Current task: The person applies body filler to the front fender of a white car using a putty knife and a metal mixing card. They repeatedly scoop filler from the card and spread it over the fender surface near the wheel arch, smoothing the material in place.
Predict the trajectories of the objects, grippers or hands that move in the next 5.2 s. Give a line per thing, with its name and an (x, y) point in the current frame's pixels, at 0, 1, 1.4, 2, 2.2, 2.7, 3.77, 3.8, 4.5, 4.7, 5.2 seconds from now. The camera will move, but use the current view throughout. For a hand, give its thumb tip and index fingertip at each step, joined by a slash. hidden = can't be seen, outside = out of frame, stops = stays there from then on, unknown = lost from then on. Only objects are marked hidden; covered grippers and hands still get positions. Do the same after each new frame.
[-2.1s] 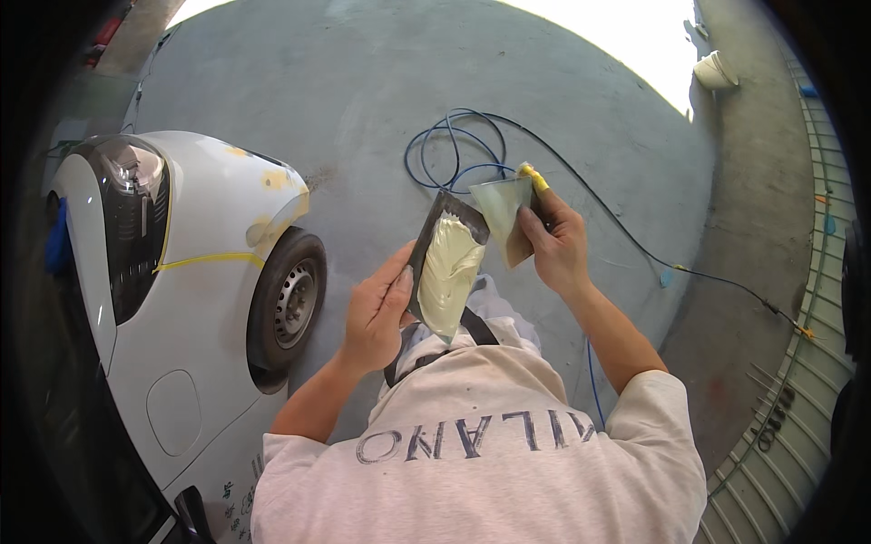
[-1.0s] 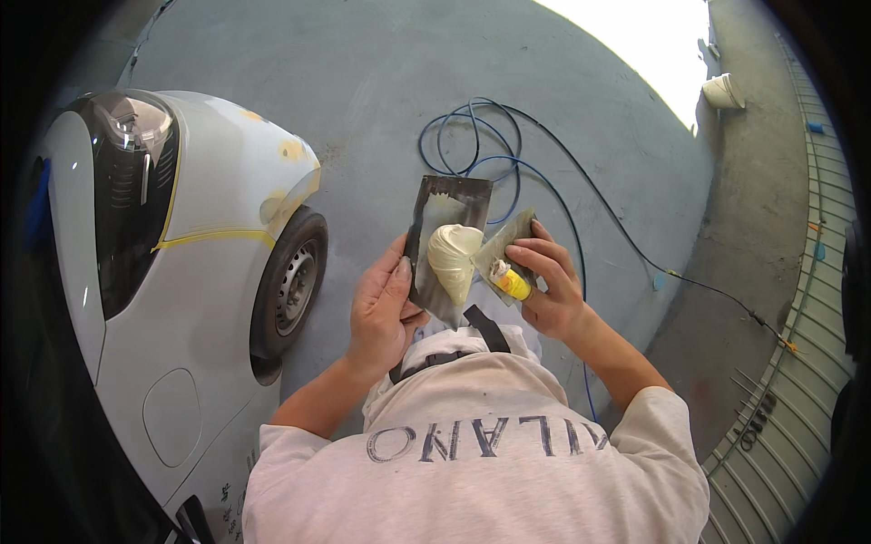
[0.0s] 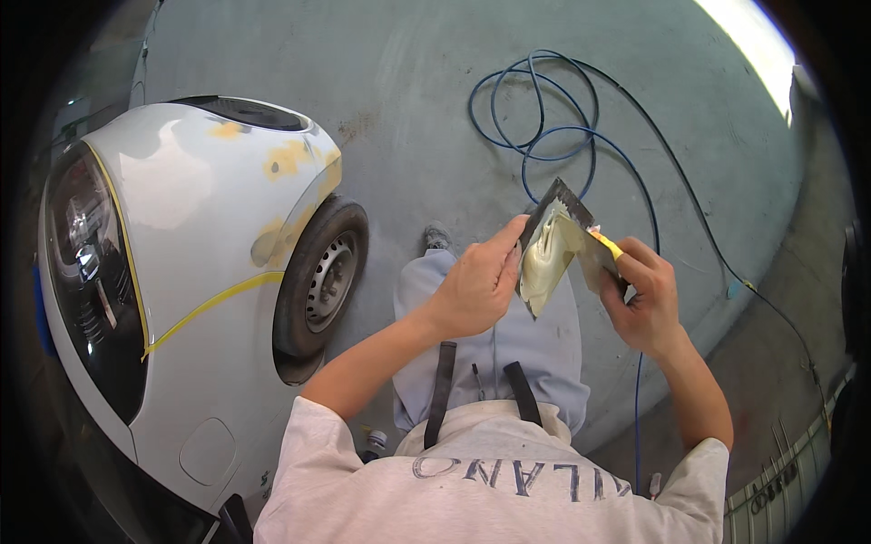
rectangular metal mixing card with filler: (550, 245) (453, 188) (451, 165) (456, 182) (462, 170) (464, 143) (425, 137) (425, 136) (399, 190) (395, 206) (395, 207)
flat metal putty knife: (596, 258) (475, 188) (486, 193) (493, 192) (507, 188) (487, 155) (438, 140) (431, 146) (406, 144) (371, 165) (356, 166)
left hand: (516, 255)/(528, 223) (436, 185)/(448, 176) (436, 171)/(435, 163) (432, 183)/(438, 174) (432, 176)/(441, 163) (440, 148)/(448, 137) (410, 145)/(413, 138) (413, 146)/(417, 138) (389, 204)/(389, 190) (389, 224)/(386, 210) (388, 225)/(386, 210)
right hand: (602, 283)/(603, 269) (482, 185)/(481, 174) (496, 195)/(492, 183) (500, 209)/(490, 201) (520, 201)/(508, 190) (509, 167)/(492, 160) (449, 143)/(439, 137) (448, 145)/(437, 140) (414, 144)/(413, 142) (379, 163)/(381, 162) (363, 165)/(359, 165)

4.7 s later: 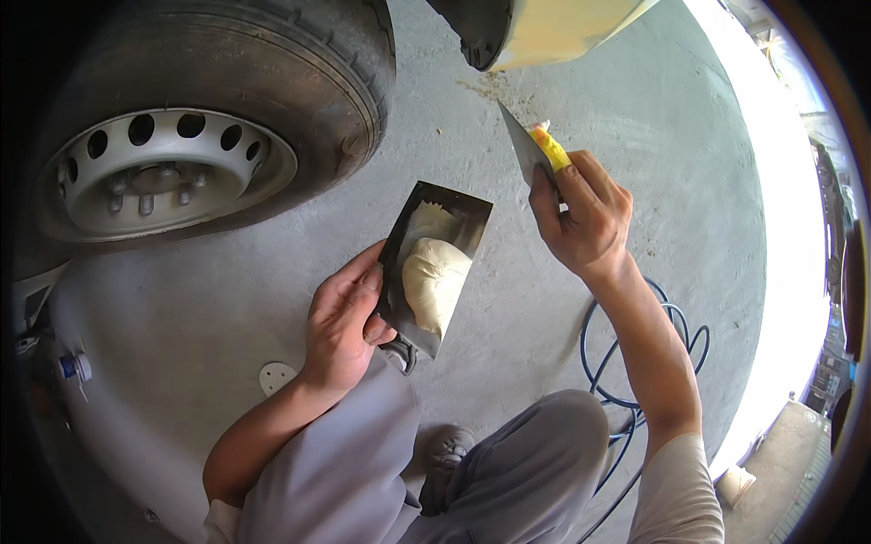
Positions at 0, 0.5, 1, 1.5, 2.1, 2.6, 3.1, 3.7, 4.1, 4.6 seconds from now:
rectangular metal mixing card with filler: (433, 264) (433, 266) (435, 264) (407, 232) (395, 200) (442, 208) (387, 205) (382, 230) (386, 229) (390, 228)
flat metal putty knife: (528, 152) (507, 112) (487, 132) (520, 167) (526, 215) (532, 233) (503, 206) (486, 60) (478, 52) (466, 79)
left hand: (375, 270)/(405, 241) (371, 273)/(401, 240) (371, 275)/(402, 240) (362, 263)/(387, 221) (382, 207)/(401, 201) (426, 184)/(421, 171) (384, 178)/(388, 176) (365, 222)/(359, 216) (360, 223)/(361, 216) (360, 218)/(365, 213)
right hand: (542, 171)/(550, 176) (513, 132)/(515, 121) (499, 168)/(508, 170) (528, 203)/(534, 192) (546, 219)/(531, 214) (540, 260)/(547, 231) (509, 222)/(504, 195) (481, 78)/(475, 65) (466, 69)/(463, 56) (459, 103)/(455, 82)

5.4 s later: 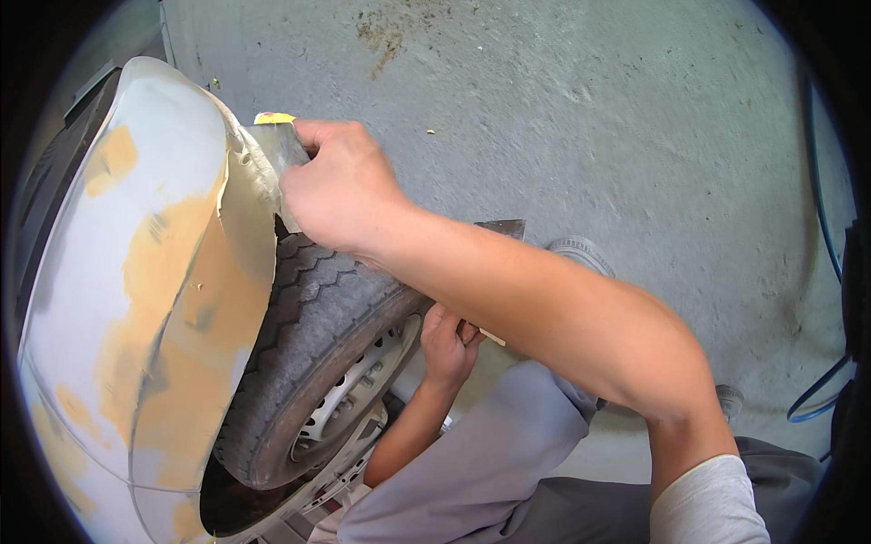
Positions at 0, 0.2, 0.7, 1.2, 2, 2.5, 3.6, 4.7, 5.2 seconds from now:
rectangular metal mixing card with filler: (504, 230) (490, 328) (495, 276) (503, 273) (508, 279) (469, 293) (504, 279) (501, 331) (501, 323)
flat metal putty knife: (276, 160) (258, 144) (237, 281) (259, 244) (199, 415) (472, 293) (267, 254) (262, 152) (268, 146)
left hand: (455, 297)/(469, 299) (451, 298)/(467, 292) (458, 289)/(477, 266) (465, 288)/(484, 262) (473, 298)/(491, 268) (416, 302)/(433, 261) (469, 295)/(479, 272) (470, 301)/(483, 280) (463, 296)/(478, 274)
right hand: (288, 187)/(279, 153) (274, 175)/(263, 145) (254, 310)/(239, 245) (284, 291)/(264, 235) (252, 442)/(180, 420) (540, 271)/(475, 281) (301, 303)/(278, 266) (283, 170)/(266, 134) (272, 171)/(268, 132)

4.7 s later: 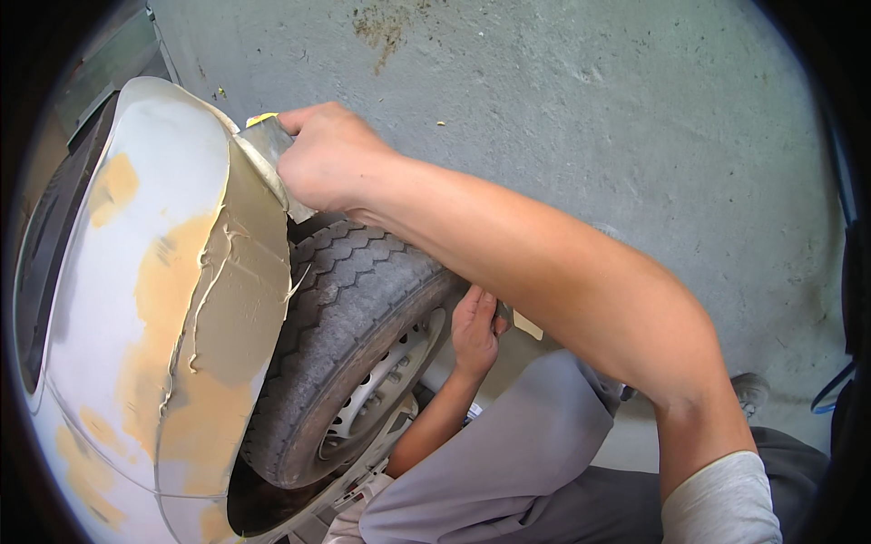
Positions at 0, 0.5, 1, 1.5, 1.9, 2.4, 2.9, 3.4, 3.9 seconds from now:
rectangular metal mixing card with filler: (525, 324) (526, 314) (539, 215) (536, 260) (542, 256) (525, 221) (522, 313) (524, 238) (528, 213)
flat metal putty knife: (269, 159) (275, 153) (265, 167) (258, 289) (218, 423) (315, 166) (275, 156) (293, 180) (287, 163)
left hand: (493, 294)/(505, 272) (485, 289)/(500, 266) (495, 297)/(507, 278) (497, 276)/(510, 247) (503, 274)/(521, 241) (488, 285)/(507, 274) (480, 282)/(499, 264) (493, 294)/(487, 265) (488, 288)/(501, 269)
right hand: (292, 176)/(272, 141) (281, 178)/(274, 138) (291, 190)/(264, 152) (281, 330)/(246, 256) (261, 460)/(191, 415) (340, 186)/(322, 160) (287, 180)/(271, 146) (315, 203)/(298, 183) (317, 184)/(296, 154)

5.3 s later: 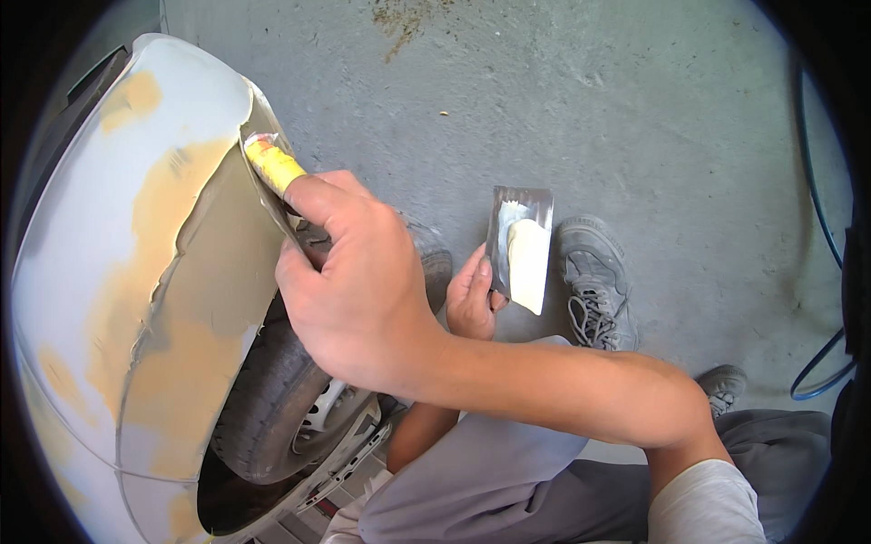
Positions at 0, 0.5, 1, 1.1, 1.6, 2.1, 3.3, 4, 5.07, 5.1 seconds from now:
rectangular metal mixing card with filler: (520, 248) (531, 244) (472, 223) (446, 227) (419, 263) (453, 278) (472, 234) (483, 253) (427, 246) (431, 248)
flat metal putty knife: (282, 211) (195, 386) (350, 362) (392, 354) (520, 204) (322, 102) (282, 155) (220, 301) (452, 283) (465, 256)
left hand: (482, 258)/(494, 237) (491, 260)/(507, 233) (447, 276)/(455, 247) (440, 300)/(438, 264) (423, 299)/(437, 259) (443, 294)/(463, 262) (451, 280)/(473, 267) (465, 277)/(481, 249) (433, 305)/(452, 269) (430, 305)/(449, 269)
right hand: (295, 253)/(277, 196) (241, 435)/(171, 368) (413, 418)/(345, 396) (445, 420)/(392, 394) (563, 238)/(504, 234) (349, 118)/(332, 79) (292, 183)/(279, 158) (233, 370)/(212, 256) (528, 349)/(479, 334) (543, 325)/(488, 311)

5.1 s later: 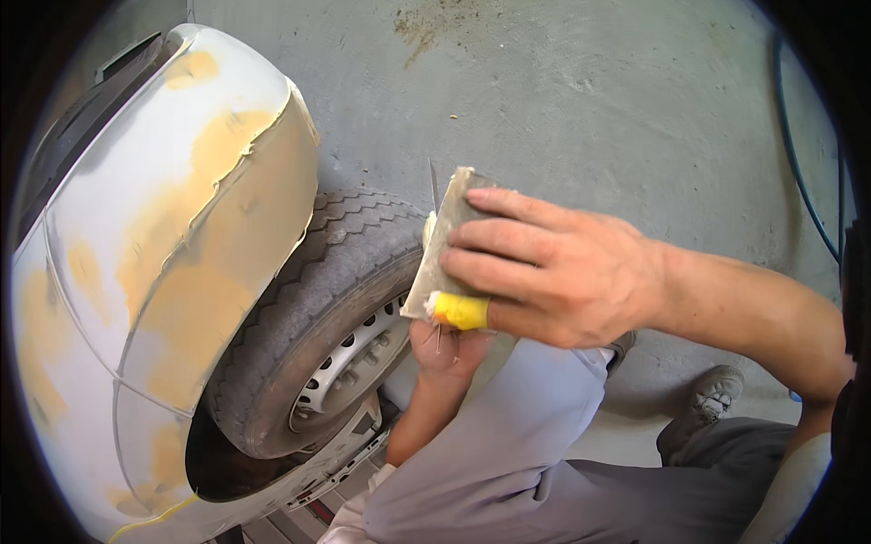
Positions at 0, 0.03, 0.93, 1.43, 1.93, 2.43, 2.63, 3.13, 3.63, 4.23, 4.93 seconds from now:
rectangular metal mixing card with filler: (431, 228) (435, 230) (434, 254) (456, 256) (448, 226) (426, 233) (451, 245) (482, 260) (494, 248) (441, 259) hidden
flat metal putty knife: (449, 248) (461, 224) (291, 69) (292, 89) (304, 50) (509, 141) (397, 78) (268, 154) (181, 219) (480, 176) (246, 241)
left hand: (434, 283)/(454, 251) (431, 282)/(451, 251) (426, 279)/(447, 254) (445, 274)/(467, 245) (443, 247)/(458, 216) (430, 265)/(444, 232) (439, 271)/(456, 241) (468, 276)/(484, 250) (478, 265)/(487, 239) (435, 290)/(447, 258) (462, 281)/(475, 257)
right hand: (516, 312)/(471, 294) (530, 290)/(480, 273) (310, 73)/(300, 73) (315, 99)/(313, 114) (365, 108)/(351, 91) (534, 181)/(501, 158) (435, 78)/(431, 88) (270, 143)/(310, 170) (177, 204)/(222, 209) (529, 180)/(497, 162) (319, 244)/(248, 235)

